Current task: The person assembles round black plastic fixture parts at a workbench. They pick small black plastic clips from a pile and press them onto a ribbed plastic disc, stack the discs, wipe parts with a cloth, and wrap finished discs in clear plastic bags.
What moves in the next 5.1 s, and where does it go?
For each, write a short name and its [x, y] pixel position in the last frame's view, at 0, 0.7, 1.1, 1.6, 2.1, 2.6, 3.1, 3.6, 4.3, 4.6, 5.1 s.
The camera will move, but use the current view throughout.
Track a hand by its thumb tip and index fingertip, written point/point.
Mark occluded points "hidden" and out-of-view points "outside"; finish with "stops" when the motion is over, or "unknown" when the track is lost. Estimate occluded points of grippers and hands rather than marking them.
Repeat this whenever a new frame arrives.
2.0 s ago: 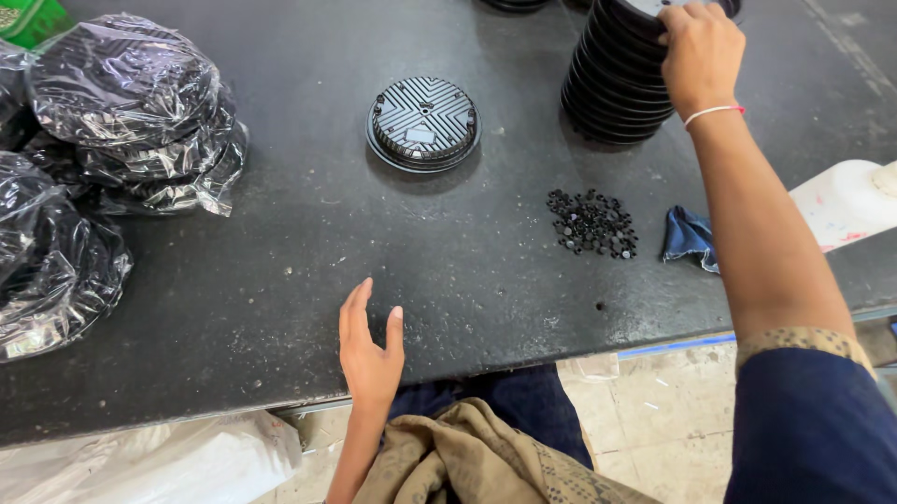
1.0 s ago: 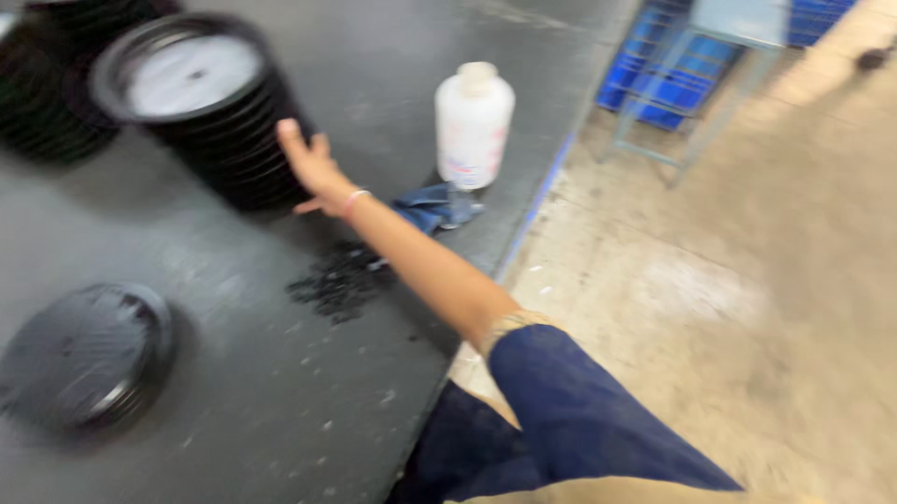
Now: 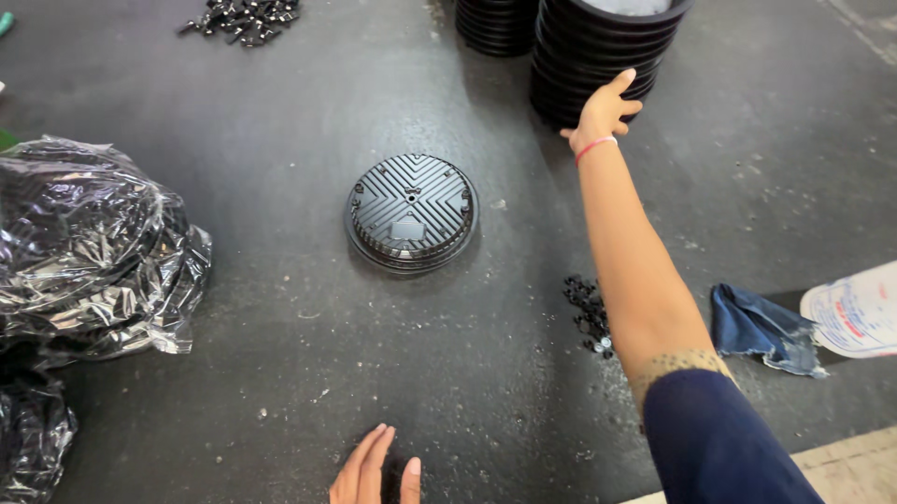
tall stack of black round discs: [603, 53] [601, 77] [601, 77] [601, 77] [601, 77] [601, 77] hidden hidden hidden hidden hidden
black ribbed disc with silver inside: [412, 204] [412, 204] [406, 223] [348, 337] [383, 429] [486, 412] [488, 404] [484, 411] [501, 468] [487, 433] [486, 423]
blue denim cloth: [762, 329] [762, 329] [762, 329] [762, 329] [762, 329] [762, 329] [762, 329] [762, 329] [762, 329] [734, 332] [761, 285]
left hand: [411, 460]/[386, 435] [417, 471]/[395, 445] [413, 472]/[386, 442] [310, 340]/[276, 330] [304, 436]/[289, 371] [362, 351]/[416, 306] [366, 334]/[429, 306] [361, 340]/[425, 312] [459, 384]/[466, 350] [436, 368]/[439, 340] [434, 361]/[435, 340]
right hand: [642, 65]/[646, 103] [508, 119]/[516, 113] [401, 176]/[430, 165] [405, 267]/[409, 253] [520, 314]/[458, 300] [619, 333]/[543, 293] [616, 337]/[538, 296] [606, 339]/[531, 303] [480, 345]/[476, 326] [710, 317]/[716, 303] [795, 312]/[781, 293]

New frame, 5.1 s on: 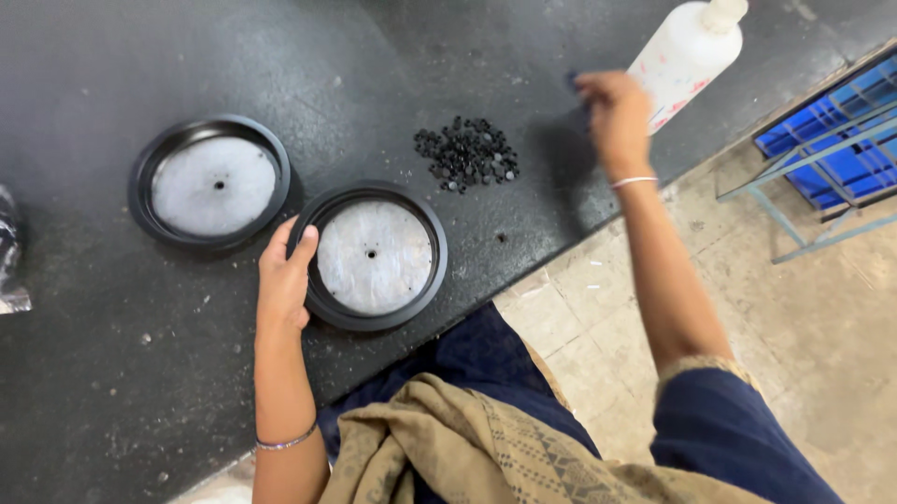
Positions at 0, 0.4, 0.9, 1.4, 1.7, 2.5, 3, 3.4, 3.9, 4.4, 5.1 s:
blue denim cloth: [577, 87] [731, 26] [738, 17] [829, 74] [774, 76] [616, 128] [427, 242] [419, 216] [413, 214] [295, 208] [386, 311]
white plastic bottle: [683, 63] [683, 63] [672, 69] [835, 19] [770, 16] [575, 107] stops
left hand: [314, 228]/[313, 214] [315, 230]/[315, 217] [316, 229]/[316, 217] [312, 226]/[317, 216] [309, 221]/[315, 217] [316, 230]/[309, 204] [318, 234]/[308, 206] [316, 233]/[303, 206] [315, 233]/[299, 207] [285, 213]/[298, 210] [273, 215]/[303, 205]
right hand: [599, 94]/[585, 80] [741, 17]/[752, 2] [723, 34]/[739, 9] [786, 57]/[799, 44] [759, 48]/[770, 38] [600, 105]/[605, 100] [455, 238]/[433, 235] [451, 219]/[428, 217] [447, 214]/[424, 213] [331, 205]/[310, 199] [432, 320]/[396, 312]

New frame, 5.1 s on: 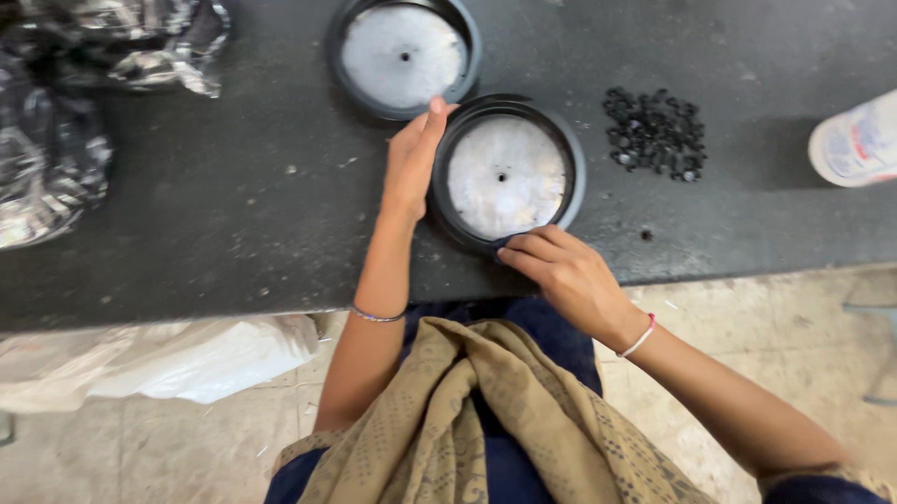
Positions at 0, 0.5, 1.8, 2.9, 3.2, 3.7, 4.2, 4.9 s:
black ribbed disc with silver inside: [505, 174] [509, 170] [282, 175] stops
black ribbed disc with silver inside: [405, 53] [405, 53] [411, 49] [482, 193] stops
blue denim cloth: [503, 245] [567, 125] [539, 280] [550, 228] [537, 146] [545, 202] [544, 190] [435, 124]
left hand: [436, 105]/[458, 109] [472, 139]/[457, 106] [420, 100]/[409, 62] [523, 233]/[506, 181] [523, 235]/[508, 182] [525, 236]/[508, 180] [526, 235]/[507, 180] [530, 233]/[513, 190]
right hand: [536, 275]/[507, 251] [592, 134]/[571, 124] [533, 265]/[525, 251] [564, 244]/[553, 228] [557, 163]/[543, 155] [566, 216]/[548, 204] [568, 195]/[550, 186] [459, 129]/[443, 125]

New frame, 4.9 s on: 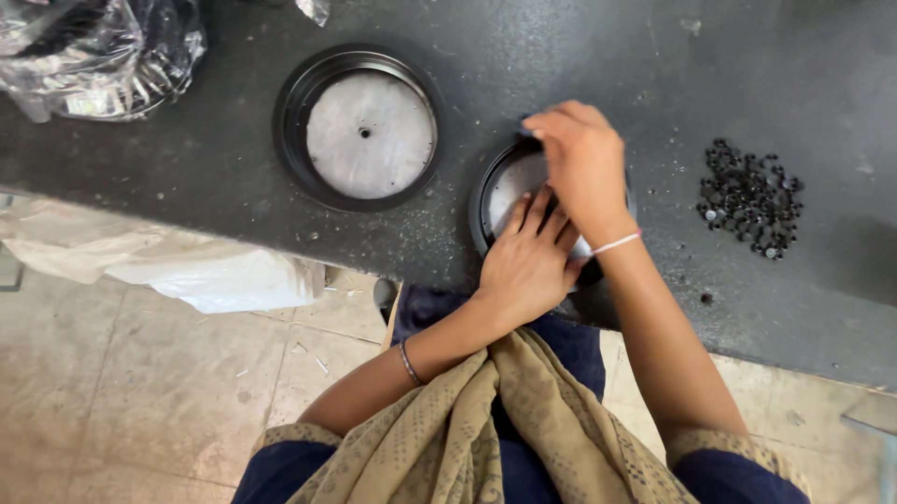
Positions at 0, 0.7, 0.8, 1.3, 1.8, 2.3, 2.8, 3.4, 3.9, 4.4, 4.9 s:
black ribbed disc with silver inside: [547, 207] [550, 208] [550, 209] [543, 203] [545, 202] [545, 202] [550, 213] [550, 213] [595, 190] [569, 156] [578, 157]
blue denim cloth: [528, 127] [608, 273] [564, 296] [603, 171] [608, 180] [608, 183] [519, 319] [860, 288] [873, 307] stops
pile of small black clips: [750, 197] [750, 197] [750, 197] [750, 197] [750, 197] [750, 197] [750, 197] [750, 197] [750, 197] [734, 185] [755, 166]
left hand: [581, 264]/[577, 215] [570, 347]/[559, 330] [572, 278]/[564, 249] [590, 237]/[573, 195] [589, 237]/[576, 194] [588, 237]/[574, 194] [562, 207]/[566, 169] [505, 292]/[506, 254] [543, 214]/[548, 186] [542, 78]/[536, 78] [542, 64]/[548, 75]
right hand: [547, 138]/[532, 129] [556, 317]/[537, 300] [591, 314]/[569, 296] [637, 184]/[616, 175] [642, 194]/[622, 182] [641, 202]/[622, 189] [558, 330]/[544, 318] [861, 300]/[882, 283] [737, 254]/[752, 243] [689, 201]/[786, 174] [772, 164]/[806, 146]

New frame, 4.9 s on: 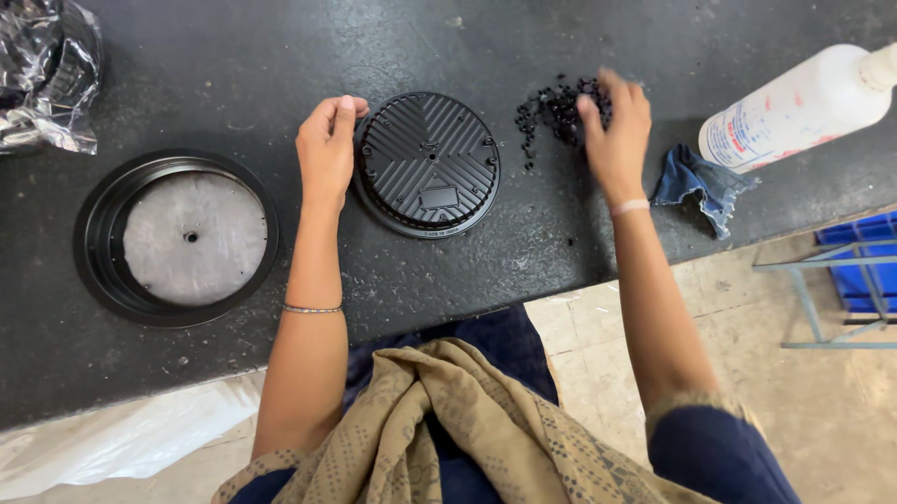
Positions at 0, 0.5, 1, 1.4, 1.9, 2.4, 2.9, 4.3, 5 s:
black ribbed disc with silver inside: [428, 162] [432, 162] [434, 161] [436, 159] [436, 159] [435, 158] [436, 158] [429, 161] [451, 150]
small black plastic clip: hidden hidden [528, 164] [526, 157] [433, 149] [433, 152] [436, 151] hidden hidden
left hand: [348, 99]/[361, 104] [358, 103]/[364, 106] [360, 102]/[365, 104] [365, 100]/[367, 100] [380, 99]/[375, 99] [380, 98]/[377, 99] [380, 98]/[377, 100] [378, 93]/[362, 87] [392, 101]/[349, 54]
right hand: [578, 105]/[594, 80] [530, 161]/[538, 156] [538, 168]/[542, 156] [527, 159]/[533, 147] [440, 154]/[437, 140] [439, 154]/[436, 141] [445, 154]/[439, 137] [449, 160]/[413, 75] [499, 97]/[492, 91]

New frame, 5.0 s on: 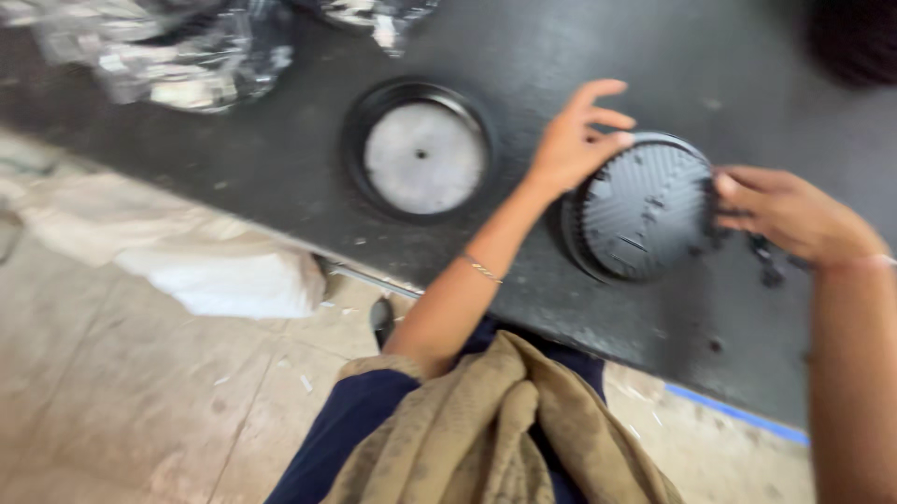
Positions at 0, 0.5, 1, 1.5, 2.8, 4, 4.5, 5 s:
black ribbed disc with silver inside: [419, 150] [419, 150] [422, 150] [580, 163] [596, 229] [603, 230] stops
black ribbed disc with silver inside: [641, 206] [720, 77] [715, 89] stops
small black plastic clip: hidden hidden hidden hidden [697, 240] [620, 226] [623, 229] hidden
left hand: [629, 140]/[619, 85] [536, 171]/[538, 137] [423, 226]/[419, 198] [521, 137]/[528, 143] [592, 150]/[576, 157] [597, 151]/[584, 159] stops
right hand: [719, 186]/[705, 178] [722, 144]/[732, 126] [689, 194]/[694, 183] [701, 290]/[707, 281] [699, 243]/[710, 237] [629, 235]/[632, 218] [649, 229]/[688, 151] [629, 238]/[641, 144]

